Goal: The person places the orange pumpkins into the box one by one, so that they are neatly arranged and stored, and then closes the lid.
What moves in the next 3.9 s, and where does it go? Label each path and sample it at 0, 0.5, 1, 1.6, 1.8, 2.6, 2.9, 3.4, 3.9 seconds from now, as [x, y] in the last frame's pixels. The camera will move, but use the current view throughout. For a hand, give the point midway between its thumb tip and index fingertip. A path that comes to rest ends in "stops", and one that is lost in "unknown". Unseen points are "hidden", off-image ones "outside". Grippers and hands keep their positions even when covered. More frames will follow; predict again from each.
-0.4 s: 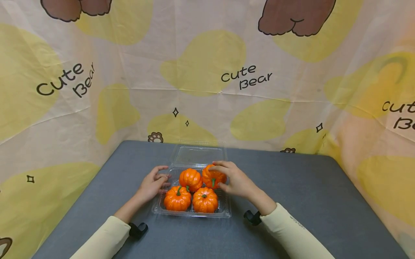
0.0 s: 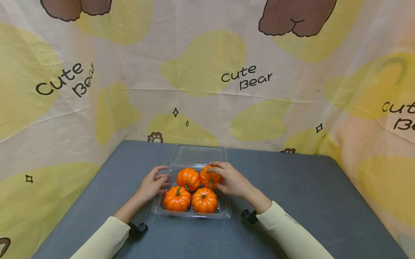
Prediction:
right hand: [209, 179] [208, 180] [207, 182] [220, 159] [223, 158] [223, 160] [223, 159] [226, 154] [225, 152]

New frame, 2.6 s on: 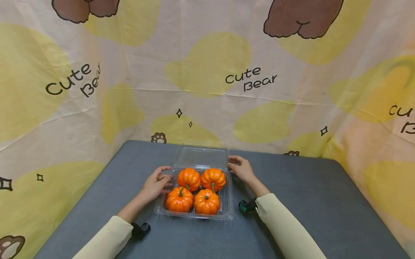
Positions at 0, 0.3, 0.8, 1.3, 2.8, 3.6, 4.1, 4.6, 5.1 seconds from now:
left hand: [168, 173] [167, 173] [168, 173] [168, 173] [157, 172] [157, 195] [158, 200] stops
right hand: [226, 161] [226, 160] [229, 155] [229, 153] [231, 174] [229, 204] [227, 214] stops

